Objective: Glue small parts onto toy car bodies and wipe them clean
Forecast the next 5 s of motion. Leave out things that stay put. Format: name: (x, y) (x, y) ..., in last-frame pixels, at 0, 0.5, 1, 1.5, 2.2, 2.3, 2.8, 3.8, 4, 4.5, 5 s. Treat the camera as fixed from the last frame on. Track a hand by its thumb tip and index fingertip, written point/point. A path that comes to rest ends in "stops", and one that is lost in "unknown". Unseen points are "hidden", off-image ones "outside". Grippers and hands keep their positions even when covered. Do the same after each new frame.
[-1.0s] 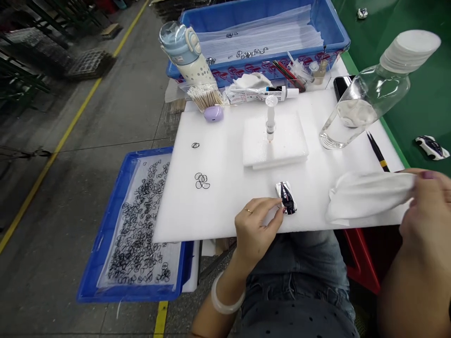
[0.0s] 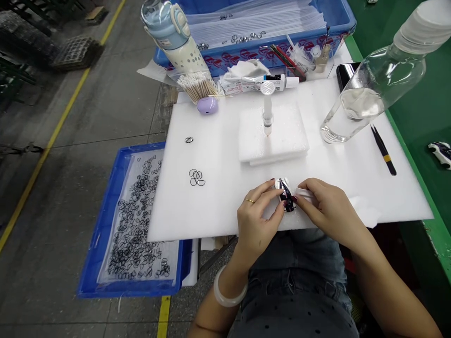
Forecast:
white wiping cloth: (306, 194) (304, 192) (370, 221) (361, 224) (353, 184) stops
black and white toy car body: (285, 194) (286, 194) (287, 204) (282, 204) (288, 203) (286, 203) (352, 185) outside stops
black and white toy car body: (441, 153) (441, 153) (441, 153) (441, 153) (441, 153) (441, 153) (441, 153) (262, 230) (264, 227) (270, 212) (269, 209)
clear glue syringe: (267, 108) (267, 108) (267, 108) (267, 108) (267, 108) (267, 108) (267, 108) (267, 108) (267, 108) (305, 161) (336, 193)
left hand: (281, 200)/(283, 190) (281, 200)/(284, 192) (289, 205)/(287, 192) (286, 205)/(287, 194) (285, 201)/(288, 191) (285, 201)/(288, 191) (277, 200)/(276, 180) (267, 221)/(265, 193) (276, 227)/(280, 198) (291, 210)/(283, 192) (291, 208)/(283, 193)
right hand: (295, 196)/(299, 197) (294, 193)/(298, 197) (316, 206)/(308, 201) (301, 205)/(292, 198) (294, 206)/(298, 199) (296, 206)/(296, 201) (335, 187)/(339, 161) (271, 198)/(260, 195) (274, 137)/(275, 117) (285, 163)/(279, 155) (348, 178)/(326, 211)

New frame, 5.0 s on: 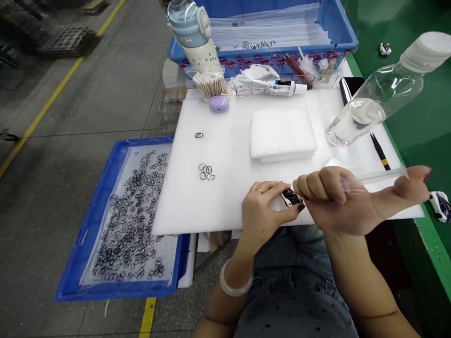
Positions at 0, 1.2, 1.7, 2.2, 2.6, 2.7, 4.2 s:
white wiping cloth: (338, 166) (338, 166) (338, 166) (338, 166) (348, 192) (354, 195) hidden
clear glue syringe: (356, 181) (353, 184) (347, 184) (305, 117) stops
left hand: (300, 203)/(293, 189) (300, 203)/(293, 188) (299, 203)/(292, 188) (292, 210)/(290, 190) (287, 201)/(287, 183) (291, 197)/(291, 186) (239, 179)/(249, 185)
right hand: (373, 165)/(341, 201) (437, 161)/(344, 204) (448, 153)/(347, 207) (389, 125)/(363, 127) (343, 168)/(338, 166) (345, 167)/(343, 177) outside

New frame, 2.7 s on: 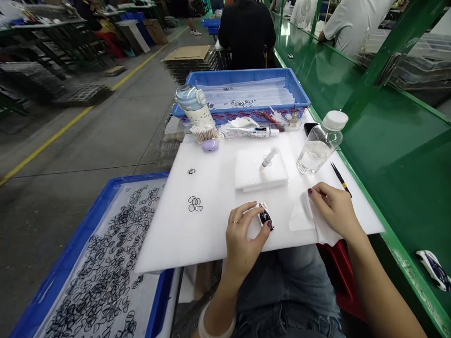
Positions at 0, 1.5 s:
white wiping cloth: (316, 214) (371, 134)
left hand: (267, 220)/(266, 211) (221, 208)/(231, 212)
right hand: (309, 191)/(310, 199) (368, 105)/(371, 114)

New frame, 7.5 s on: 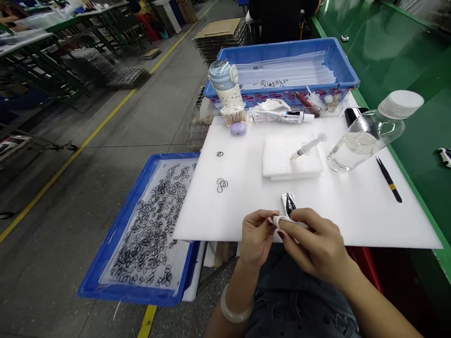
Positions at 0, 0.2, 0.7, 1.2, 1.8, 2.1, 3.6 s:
white wiping cloth: (285, 223) (309, 215) (315, 214) (310, 212) (309, 214) (310, 214) (338, 196)
left hand: (277, 219)/(276, 215) (277, 221)/(278, 216) (292, 213)/(294, 209) (287, 212)/(289, 203) (287, 212)/(289, 204) (286, 213)/(290, 201) (286, 211)/(295, 204)
right hand: (289, 229)/(281, 222) (314, 222)/(305, 217) (305, 210)/(302, 208) (300, 210)/(297, 210) (300, 210)/(299, 212) (302, 209)/(300, 212) (301, 219)/(303, 217)

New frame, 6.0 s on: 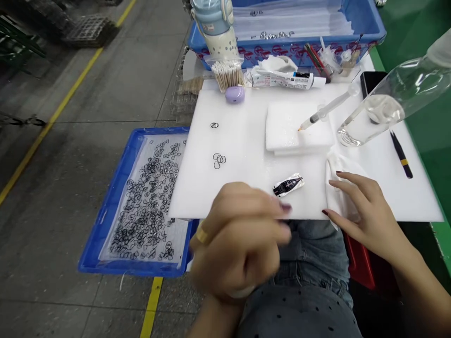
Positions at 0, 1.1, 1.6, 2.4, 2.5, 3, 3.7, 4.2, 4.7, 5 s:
white wiping cloth: (342, 188) (367, 162) (367, 162) (367, 162) (367, 162) (367, 162) (367, 162) (367, 162) (367, 185) (369, 189)
clear glue syringe: (328, 109) (331, 152) (387, 171) (384, 174) (384, 174) (385, 176) (422, 142) (320, 107) stops
left hand: (258, 200)/(277, 207) (315, 197)/(311, 183) (317, 194)/(310, 183) (316, 194)/(310, 184) (316, 194)/(310, 184) (315, 194)/(310, 183) (318, 204)/(309, 186) (307, 201)/(307, 180) (299, 190)/(295, 169) (212, 162)/(214, 163)
right hand: (328, 207)/(329, 182) (360, 146)/(324, 164) (428, 146)/(368, 192) (401, 159)/(365, 194) (394, 157)/(364, 195) (372, 159)/(366, 198) (419, 86)/(369, 159) (366, 141)/(362, 153) (367, 150)/(364, 154) (372, 158)/(368, 174)

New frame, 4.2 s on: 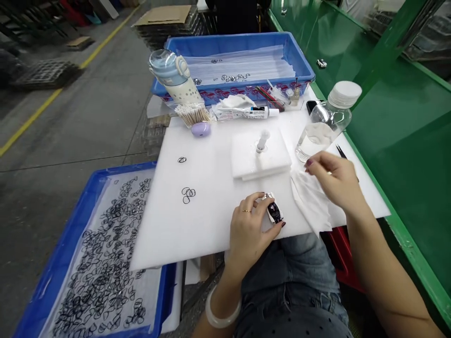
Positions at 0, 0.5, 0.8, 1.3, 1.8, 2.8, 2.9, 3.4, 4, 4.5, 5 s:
white wiping cloth: (311, 197) (314, 198) (317, 201) (344, 194) (360, 204) (349, 207) (345, 206) (267, 208) (284, 214) (279, 238) (303, 228)
small black ring part: hidden hidden hidden hidden hidden (250, 210) (251, 213) (252, 215) (254, 217) (252, 220) (249, 223)
left hand: (278, 219)/(273, 200) (266, 212)/(258, 193) (178, 199)/(181, 198) (186, 209)/(195, 206) (191, 204)/(199, 206) (246, 205)/(253, 206) (245, 207)/(252, 207) (244, 212)/(252, 208) (252, 218)/(257, 213) (262, 224)/(263, 215) (246, 227)/(253, 221)
right hand: (308, 161)/(309, 170) (314, 167)/(313, 169) (318, 173)/(321, 186) (364, 171)/(370, 166) (383, 163)/(383, 183) (350, 173)/(348, 171) (343, 173)/(343, 170) (271, 210)/(262, 209) (276, 209)/(271, 213) (257, 221)/(268, 229) (289, 214)/(293, 221)

